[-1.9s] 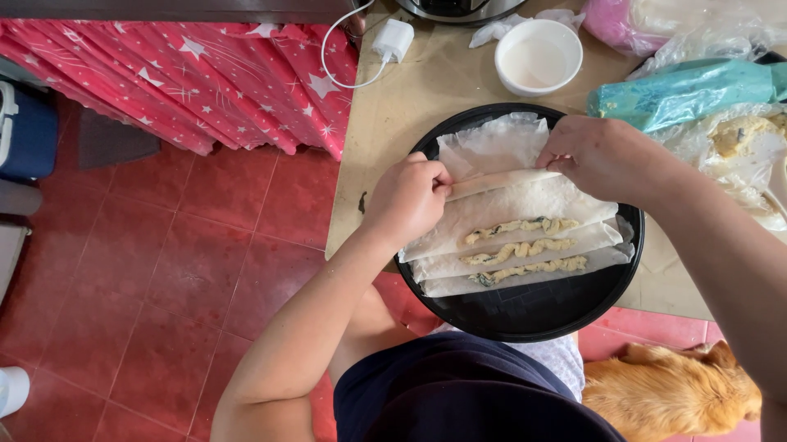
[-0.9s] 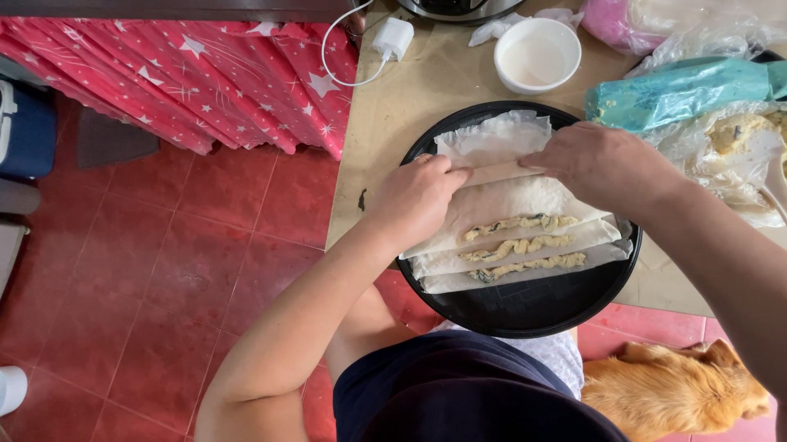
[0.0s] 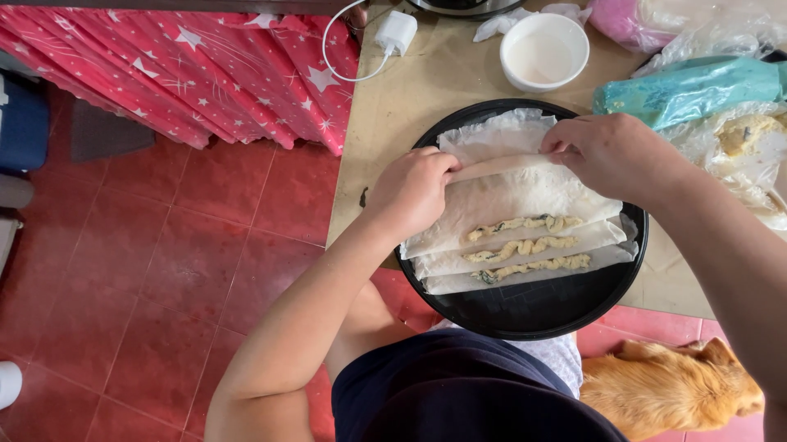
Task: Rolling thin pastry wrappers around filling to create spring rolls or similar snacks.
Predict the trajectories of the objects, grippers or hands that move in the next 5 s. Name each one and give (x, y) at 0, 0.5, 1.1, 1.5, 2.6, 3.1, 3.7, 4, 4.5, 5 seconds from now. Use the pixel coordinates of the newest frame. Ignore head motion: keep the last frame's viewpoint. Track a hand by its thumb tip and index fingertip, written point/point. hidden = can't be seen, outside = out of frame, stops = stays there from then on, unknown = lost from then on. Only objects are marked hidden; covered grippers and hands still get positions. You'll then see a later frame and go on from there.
rolled spring roll: (499, 166) (500, 157) (504, 159) (506, 172) (504, 151) (503, 152) (503, 151) (503, 150) (501, 155) (497, 157)
left hand: (442, 173)/(460, 173) (440, 166)/(449, 159) (449, 174)/(474, 154) (463, 194)/(482, 165) (531, 196)/(541, 149) (534, 195)/(544, 151) (522, 206)/(544, 149) (531, 198)/(545, 150) (536, 199)/(546, 155) (542, 202)/(536, 168)
right hand: (565, 150)/(552, 150) (558, 140)/(541, 140) (565, 154)/(530, 143) (577, 172)/(534, 162) (535, 55)/(521, 43) (513, 77)/(522, 51) (512, 43)/(519, 45) (553, 60)/(542, 89) (533, 116)/(519, 130) (488, 115)/(480, 127)

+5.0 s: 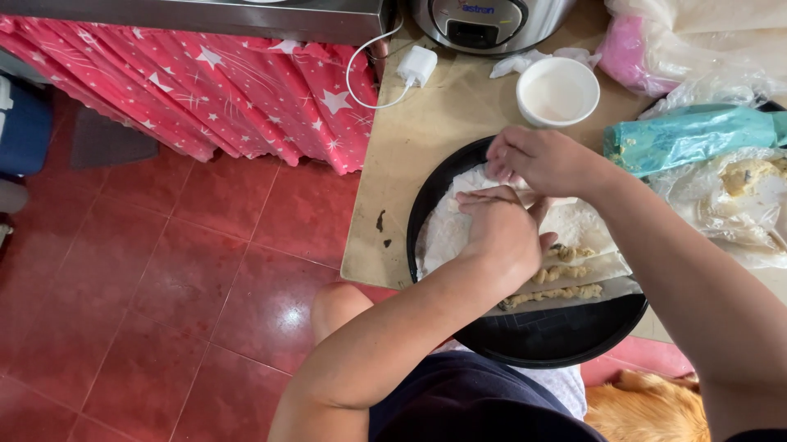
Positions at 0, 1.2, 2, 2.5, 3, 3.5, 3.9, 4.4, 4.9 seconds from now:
rolled spring roll: (507, 188) (506, 197) (525, 198) (519, 192) (519, 182) (515, 178) (524, 166) (532, 153) (558, 176)
left hand: (550, 233)/(544, 200) (540, 243)/(517, 191) (479, 207)/(508, 194) (462, 192)/(479, 194) (461, 177)/(480, 180) (477, 181)/(475, 178) (492, 178)/(495, 167) (500, 163)/(508, 147) (509, 201)/(533, 165)
right hand: (504, 149)/(494, 160) (506, 149)/(505, 155) (553, 204)/(546, 194) (555, 186)/(546, 184) (559, 169)/(543, 170) (546, 181)/(543, 172) (547, 162)/(546, 160) (553, 161)/(546, 142) (579, 183)/(558, 170)

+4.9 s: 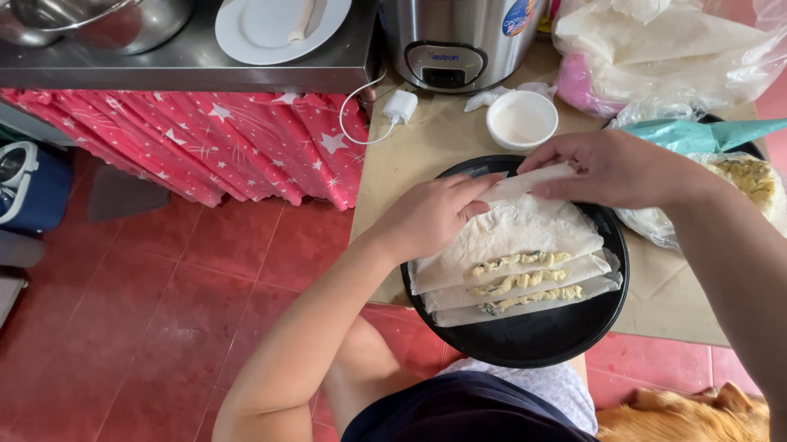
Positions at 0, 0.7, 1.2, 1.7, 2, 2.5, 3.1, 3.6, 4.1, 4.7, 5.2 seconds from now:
rolled spring roll: (523, 183) (532, 204) (545, 205) (614, 208) (643, 213) (647, 213) (671, 207) (668, 216) (657, 240) stops
left hand: (484, 209)/(501, 176) (489, 220)/(509, 198) (506, 228)/(527, 199) (575, 230)/(588, 197) (556, 136)/(562, 113) (604, 152)/(621, 105) (661, 274)/(706, 208) (621, 278)/(647, 220) (596, 250)/(605, 240) (564, 233)/(586, 250) (570, 246)/(573, 238)
right hand: (539, 187)/(523, 179) (542, 211)/(528, 193) (553, 216)/(547, 185) (587, 231)/(590, 220) (642, 222)/(650, 207) (645, 222)/(650, 209) (640, 230)/(643, 190) (640, 236)/(646, 213) (638, 260)/(651, 231) (656, 255)/(659, 231) (658, 258)/(668, 228)

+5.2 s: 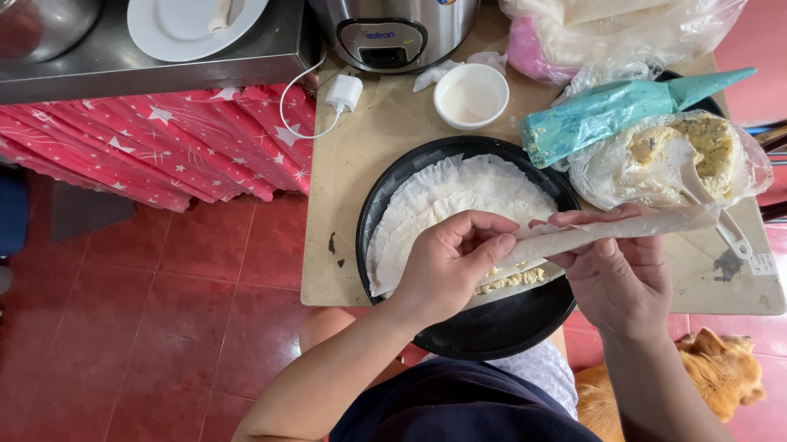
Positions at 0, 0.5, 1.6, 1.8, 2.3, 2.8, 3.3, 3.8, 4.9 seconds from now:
rolled spring roll: (603, 231) (627, 237) (601, 239) (591, 240) (588, 252) (600, 254) (596, 257) (585, 257) (570, 252)
left hand: (512, 241)/(517, 232) (505, 121)/(498, 95) (504, 261)/(511, 219) (491, 265)/(494, 227) (519, 302)/(540, 251) (519, 285)/(530, 247) (531, 303)/(539, 296) (532, 286)/(550, 230) (541, 268)/(554, 251)
right hand: (605, 244)/(612, 213) (638, 247)/(640, 218) (605, 250)/(601, 230) (593, 249)/(594, 232) (595, 258)/(598, 240) (598, 266)/(604, 244) (592, 268)/(598, 245) (579, 270)/(581, 248) (562, 263)/(569, 244)

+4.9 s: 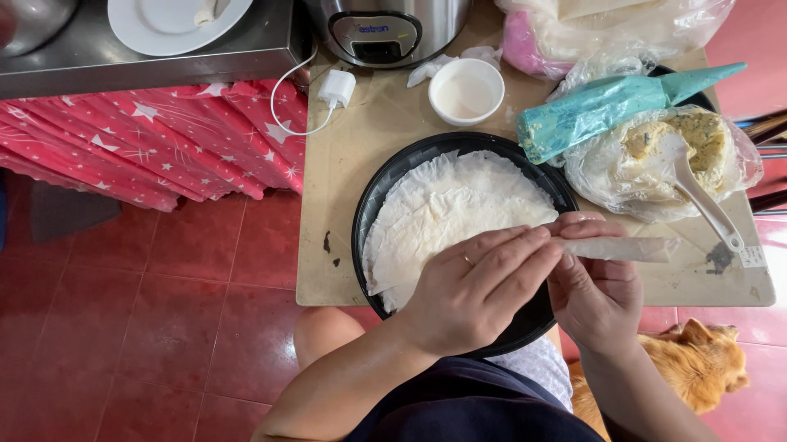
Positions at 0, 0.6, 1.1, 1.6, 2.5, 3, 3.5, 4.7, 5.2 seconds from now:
rolled spring roll: (572, 247) (551, 239) (541, 239) (499, 233) outside outside outside (197, 6) (197, 6)
left hand: (545, 263)/(558, 247) (529, 258)/(538, 235) (523, 271)/(528, 219) (463, 274)/(469, 235) outside outside/(207, 12) outside/(199, 0) (386, 369)/(380, 376) unknown
right hand: (562, 258)/(570, 239) (554, 253)/(550, 233) (535, 253)/(539, 231) (495, 253)/(494, 228) unknown

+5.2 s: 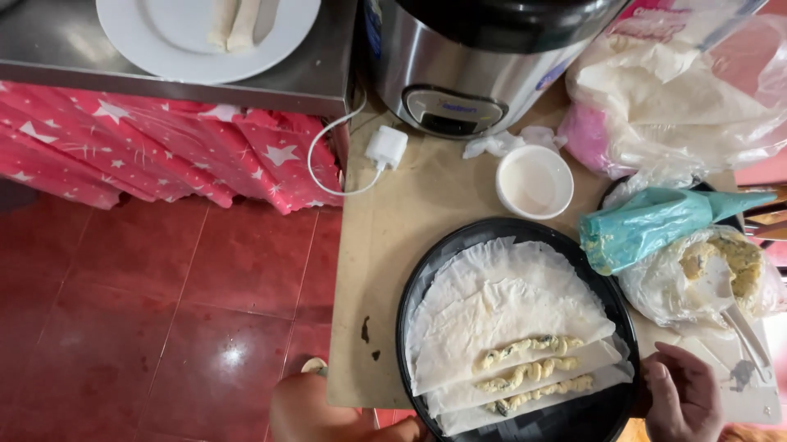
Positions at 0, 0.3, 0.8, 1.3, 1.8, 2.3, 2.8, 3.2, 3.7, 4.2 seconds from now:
thin pastry wrapper with filling: (514, 323) (514, 323) (514, 323) (514, 323) (514, 323) (512, 324) (514, 326) (511, 330) (508, 324) (497, 308)
right hand: (660, 364)/(662, 347) (665, 361)/(665, 345) (660, 357)/(662, 340) (664, 374)/(673, 359) (619, 361)/(616, 345) (599, 343)/(585, 329) (611, 344)/(596, 337) (603, 354)/(596, 348) (593, 331)/(593, 328) (576, 313)/(587, 312)

